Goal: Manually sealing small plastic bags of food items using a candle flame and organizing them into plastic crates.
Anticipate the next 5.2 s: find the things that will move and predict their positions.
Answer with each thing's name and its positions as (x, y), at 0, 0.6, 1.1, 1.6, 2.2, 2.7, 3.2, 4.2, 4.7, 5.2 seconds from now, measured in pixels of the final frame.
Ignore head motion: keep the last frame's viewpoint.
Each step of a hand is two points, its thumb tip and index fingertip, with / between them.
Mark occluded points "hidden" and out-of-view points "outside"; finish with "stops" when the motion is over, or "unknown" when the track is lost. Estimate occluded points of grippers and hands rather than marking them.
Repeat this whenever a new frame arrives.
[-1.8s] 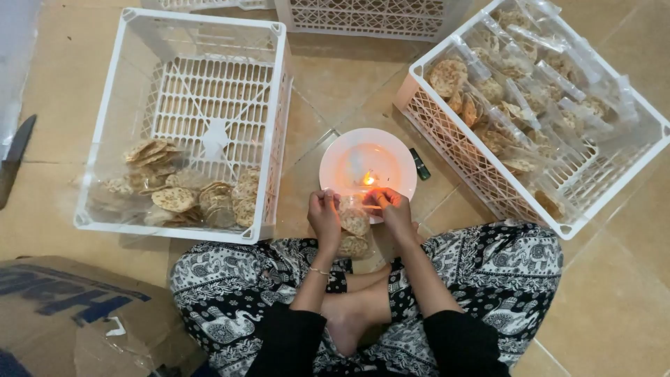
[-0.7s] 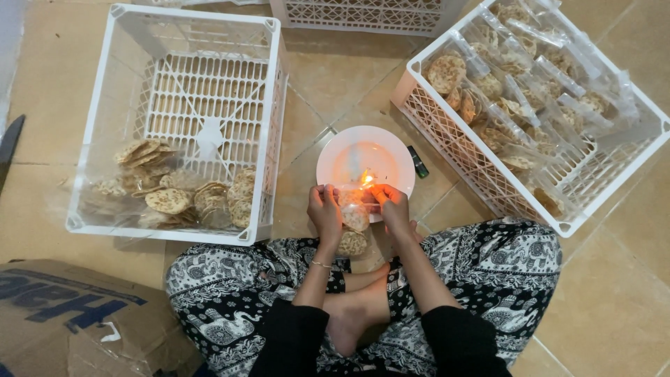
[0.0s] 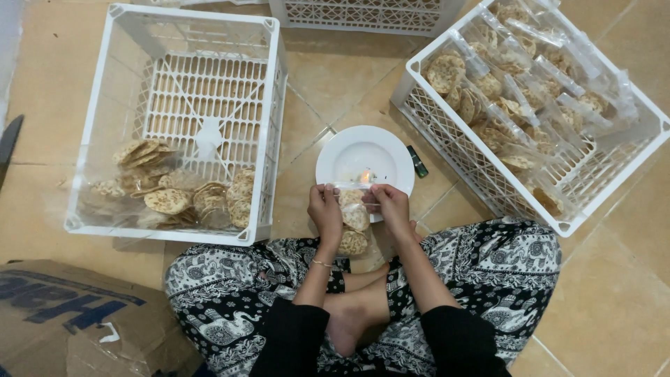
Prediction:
left hand: (325, 187)/(332, 191) (326, 186)/(334, 190) (326, 185)/(333, 190) (331, 185)/(338, 190) (335, 187)/(341, 191) (333, 189)/(342, 196) (338, 191)/(345, 199) (333, 190)/(340, 196) (336, 188)/(341, 194) (335, 185)/(340, 192)

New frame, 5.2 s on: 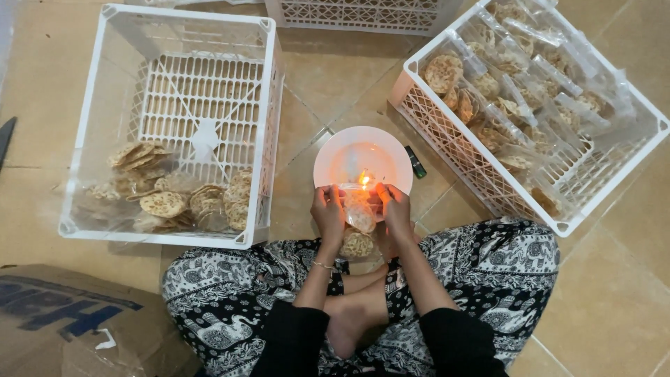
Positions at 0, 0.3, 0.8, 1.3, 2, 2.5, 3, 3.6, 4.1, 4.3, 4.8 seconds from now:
left hand: (333, 186)/(338, 192) (333, 186)/(339, 192) (335, 186)/(341, 190) (339, 185)/(344, 190) (340, 185)/(347, 189) (337, 183)/(342, 188) (337, 183)/(343, 187) (344, 183)/(349, 188) (345, 186)/(350, 194) (351, 192)/(355, 199) (348, 202)/(353, 209)
right hand: (381, 183)/(373, 191) (381, 184)/(373, 191) (385, 183)/(376, 192) (387, 183)/(378, 192) (391, 183)/(383, 192) (385, 180)/(376, 189) (387, 180)/(379, 188) (392, 183)/(383, 191) (393, 185)/(387, 189) (379, 195)/(382, 190) (369, 206)/(372, 196)

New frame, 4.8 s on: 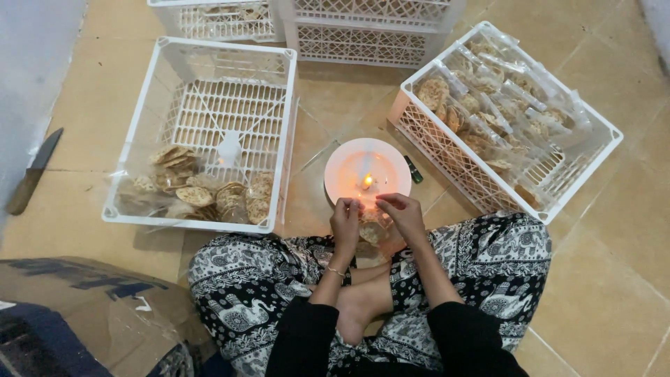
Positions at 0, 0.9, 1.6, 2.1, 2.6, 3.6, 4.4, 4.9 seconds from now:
left hand: (354, 200)/(358, 206) (350, 189)/(353, 195) (350, 186)/(353, 191) (351, 186)/(354, 192) (354, 186)/(358, 191) (360, 186)/(364, 191) (364, 188)/(368, 192) (367, 189)/(370, 192)
right hand: (372, 202)/(375, 194) (387, 193)/(382, 201) (389, 187)/(385, 195) (390, 187)/(385, 196) (394, 188)/(389, 196) (398, 188)/(392, 196) (403, 190)/(396, 199) (407, 191)/(401, 200)

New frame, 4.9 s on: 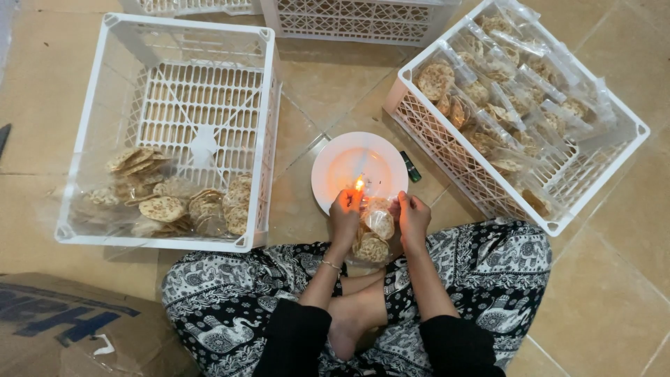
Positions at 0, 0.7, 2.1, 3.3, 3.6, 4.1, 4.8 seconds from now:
clear plastic bag of round crackers: (375, 229) (378, 230) (374, 227) (365, 225) (364, 229) (368, 231) (371, 244)
left hand: (359, 191)/(363, 194) (366, 192)/(368, 196) (353, 191)/(358, 193) (343, 189)/(347, 193) (347, 192)/(352, 198) (357, 198)/(360, 206) (364, 210)/(365, 213)
right hand: (403, 192)/(396, 201) (408, 193)/(398, 203) (398, 188)/(392, 198) (388, 184)/(382, 193) (389, 190)/(384, 196) (375, 204)/(375, 204) (372, 211)/(373, 208)

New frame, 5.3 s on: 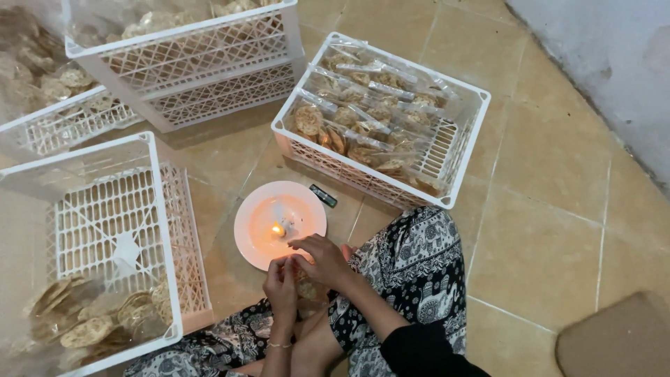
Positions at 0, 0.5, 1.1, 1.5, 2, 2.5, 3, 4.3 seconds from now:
clear plastic bag of round crackers: (309, 289) (317, 278) (483, 144) (430, 160) (411, 164) (395, 167) stops
white plastic crate of sealed cracker bags: (379, 124) (379, 124) (379, 124) (379, 124) (379, 124) (380, 125) (388, 131) (427, 120)
left hand: (289, 260)/(292, 260) (291, 258)/(297, 258) (319, 247)/(320, 240) (300, 261)/(300, 257) (302, 261)/(305, 255) (300, 262)/(304, 256) (268, 271)/(274, 264) (265, 270)/(270, 263)
right hand: (294, 256)/(288, 245) (314, 277)/(305, 255) (460, 164)/(473, 144) (439, 164)/(442, 147) (421, 174)/(421, 167) (422, 169)/(422, 158) (394, 189)/(403, 186) (383, 162)/(390, 165)

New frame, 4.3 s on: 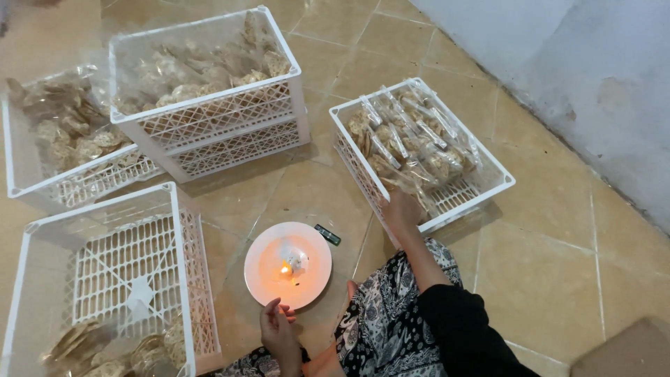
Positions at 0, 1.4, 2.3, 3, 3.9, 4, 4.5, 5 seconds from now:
white plastic crate of sealed cracker bags: (419, 159) (408, 175) (382, 178) (346, 190) stops
clear plastic bag of round crackers: (76, 343) (76, 343) (76, 343) (76, 343) (92, 350) (95, 346) (148, 328) (306, 329)
left hand: (275, 306)/(280, 300) (275, 309)/(280, 302) (271, 311)/(276, 304) outside (74, 336)/(72, 321) (70, 331)/(65, 316) (132, 323)/(136, 315) (287, 317)/(291, 312)
right hand: (383, 199)/(390, 201) (364, 217)/(373, 230) (341, 231)/(345, 212) (286, 338)/(272, 343) (276, 366)/(274, 362) (276, 360)/(274, 362) (282, 337)/(269, 327) (307, 304)/(304, 303)

